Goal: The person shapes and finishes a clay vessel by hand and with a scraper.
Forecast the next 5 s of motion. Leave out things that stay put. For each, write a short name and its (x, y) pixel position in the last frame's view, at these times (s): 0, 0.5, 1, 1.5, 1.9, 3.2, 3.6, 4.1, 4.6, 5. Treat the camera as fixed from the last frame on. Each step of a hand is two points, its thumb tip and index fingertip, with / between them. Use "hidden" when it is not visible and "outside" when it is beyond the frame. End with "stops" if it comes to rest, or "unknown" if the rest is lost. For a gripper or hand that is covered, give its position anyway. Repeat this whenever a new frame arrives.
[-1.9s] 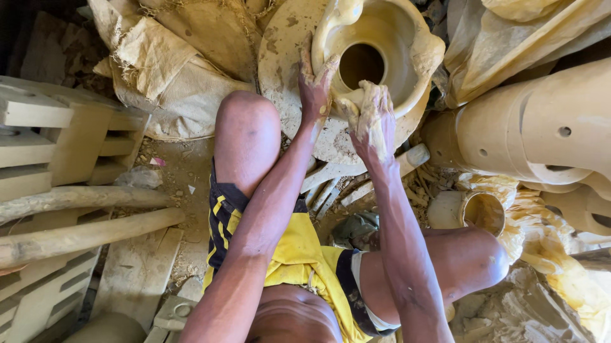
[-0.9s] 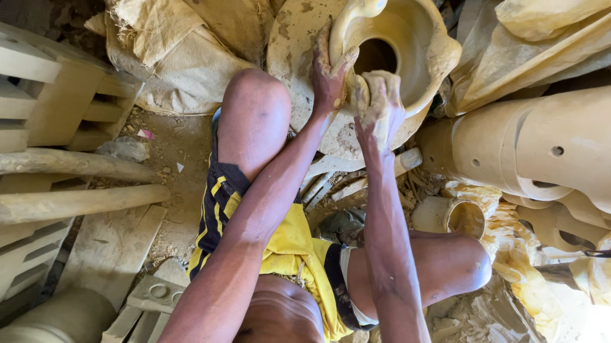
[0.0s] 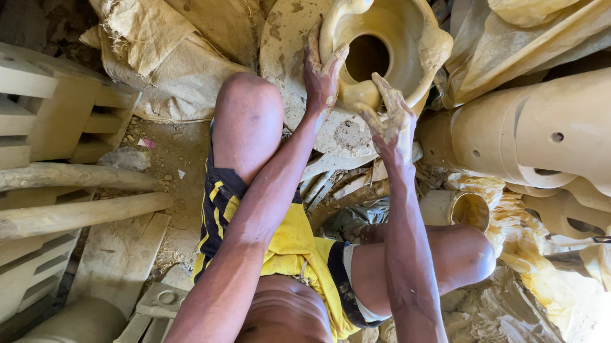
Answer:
clay vessel with three rim knobs: (378, 52) (378, 51) (377, 47) (377, 48) (375, 55) (394, 43) (388, 40) (377, 31) (379, 34) (384, 33)
round pottery turntable: (344, 72) (344, 72) (344, 72) (353, 66) (349, 72) (368, 73) (354, 67) stops
left hand: (343, 52)/(323, 31) (320, 52)/(329, 43) (314, 48)/(310, 40) (305, 39)/(305, 32) (299, 36)/(295, 30) (355, 79)/(338, 53) (343, 66)/(333, 43) (340, 64)/(311, 46) (354, 62)/(317, 35) (360, 63)/(323, 37)
right hand: (358, 108)/(378, 78) (364, 82)/(368, 78) (353, 121)/(377, 93) (354, 120)/(378, 92) (355, 110)/(367, 107) (476, 214)/(479, 215) (499, 219)/(500, 223) (564, 223)/(606, 212) (382, 75)/(387, 73) (385, 84)/(389, 65)

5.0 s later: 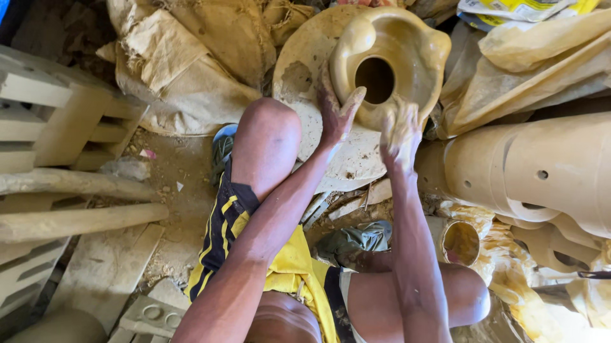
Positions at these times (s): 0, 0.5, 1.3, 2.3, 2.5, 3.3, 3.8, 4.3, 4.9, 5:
clay vessel with three rim knobs: (385, 70) (377, 68) (371, 66) (369, 71) (371, 70) (378, 71) (381, 76) (380, 74) (377, 71) (376, 70)
left hand: (361, 94)/(328, 69) (363, 93)/(322, 71) (352, 92)/(319, 76) (355, 92)/(319, 77) (356, 93)/(320, 78) (363, 87)/(346, 70) (362, 92)/(330, 69) (367, 96)/(326, 73) stops
right hand: (385, 114)/(389, 98) (383, 107)/(385, 99) (364, 103)/(383, 114) (379, 107)/(389, 104) (375, 111)/(383, 99) (367, 136)/(392, 112) (374, 123)/(413, 101) (388, 114)/(412, 101) (383, 113)/(412, 95) (388, 114)/(414, 93)

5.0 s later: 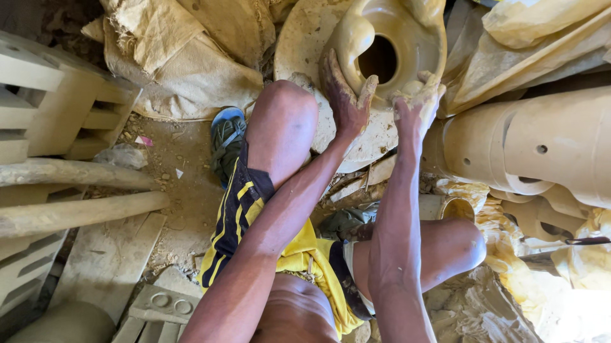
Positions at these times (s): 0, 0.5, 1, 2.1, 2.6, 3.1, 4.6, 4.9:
clay vessel with three rim knobs: (388, 51) (387, 54) (388, 53) (408, 53) (401, 46) (392, 50) (387, 58) (388, 55)
left hand: (375, 80)/(331, 56) (376, 80)/(331, 55) (373, 84)/(330, 57) (350, 88)/(341, 73) (340, 88)/(338, 75) (344, 82)/(315, 61) (355, 78)/(322, 47) (348, 77)/(320, 53)
right hand: (397, 98)/(425, 77) (403, 94)/(429, 86) (422, 101)/(443, 94) (429, 105)/(435, 111) (416, 102)/(428, 111) (403, 110)/(445, 96) (401, 116)/(423, 100) (420, 114)/(431, 99)

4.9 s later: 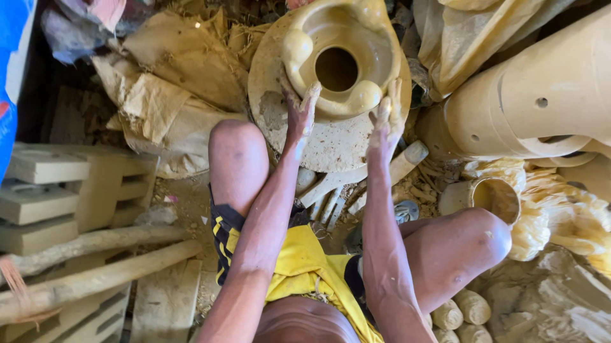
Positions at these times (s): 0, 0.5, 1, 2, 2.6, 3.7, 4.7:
clay vessel with three rim knobs: (341, 59) (340, 51) (340, 46) (340, 57) stops
left hand: (317, 91)/(290, 79) (300, 89)/(298, 78) (304, 82)/(300, 72) (319, 99)/(288, 84) (329, 99)/(295, 83) (323, 101)/(293, 86) (324, 97)/(288, 77)
right hand: (382, 101)/(394, 83) (343, 85)/(357, 61) (357, 114)/(389, 101) (353, 113)/(379, 107) (372, 134)/(375, 124) (348, 120)/(377, 108) (340, 105)/(349, 94)

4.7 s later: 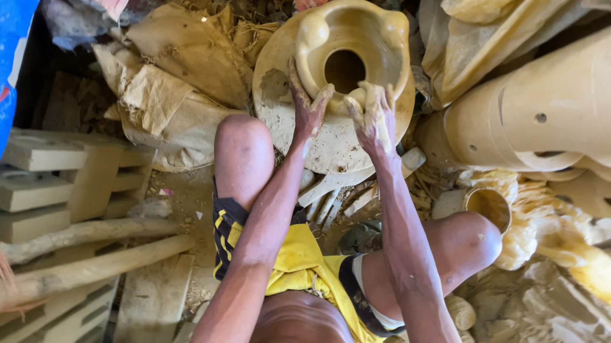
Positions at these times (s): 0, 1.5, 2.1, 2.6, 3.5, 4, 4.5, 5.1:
clay vessel with three rim knobs: (351, 58) (344, 56) (333, 59) (344, 57) (340, 61) (347, 56) (347, 61) (343, 61)
left hand: (327, 93)/(293, 70) (324, 77)/(306, 62) (326, 78)/(293, 60) (333, 82)/(295, 65) (330, 80)/(295, 64) (334, 83)/(299, 69) (339, 90)/(294, 73) (307, 81)/(283, 73)
right hand: (347, 99)/(356, 90) (359, 130)/(378, 100) (323, 104)/(331, 90) (342, 129)/(360, 99) (358, 108)/(358, 99) (342, 120)/(362, 91) (344, 108)/(378, 82) (350, 100)/(351, 90)

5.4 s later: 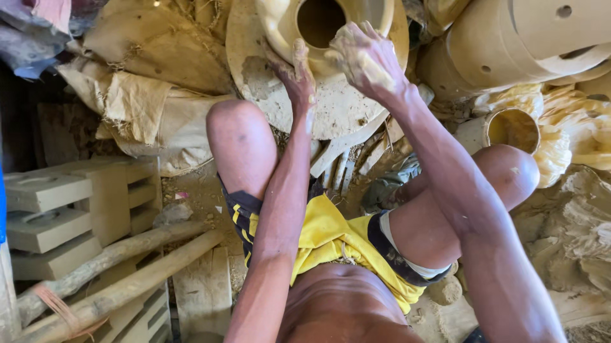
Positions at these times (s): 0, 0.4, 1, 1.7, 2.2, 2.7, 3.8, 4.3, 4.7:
clay vessel with three rim knobs: (324, 19) (322, 27) (330, 18) outside outside outside (319, 4) (330, 9) (308, 9)
flat wooden scraper paddle: (391, 131) (391, 131) (391, 131) (406, 116) (413, 125) (423, 126) (544, 223) (534, 248) (555, 240)
left hand: (302, 46)/(268, 40) (301, 58)/(273, 54) (302, 40)/(273, 34) (299, 43)/(271, 36) (345, 44)/(272, 22) (350, 51)/(275, 36) (339, 69)/(277, 45) (341, 48)/(267, 37) (298, 45)/(252, 43)
right hand: (342, 51)/(343, 45) (341, 36)/(345, 23) (410, 124)/(422, 124) (381, 141)/(381, 133) (396, 153)/(402, 151) (398, 150)/(404, 146) (599, 232)/(599, 223) (598, 250)/(578, 234) (561, 227)/(594, 222)

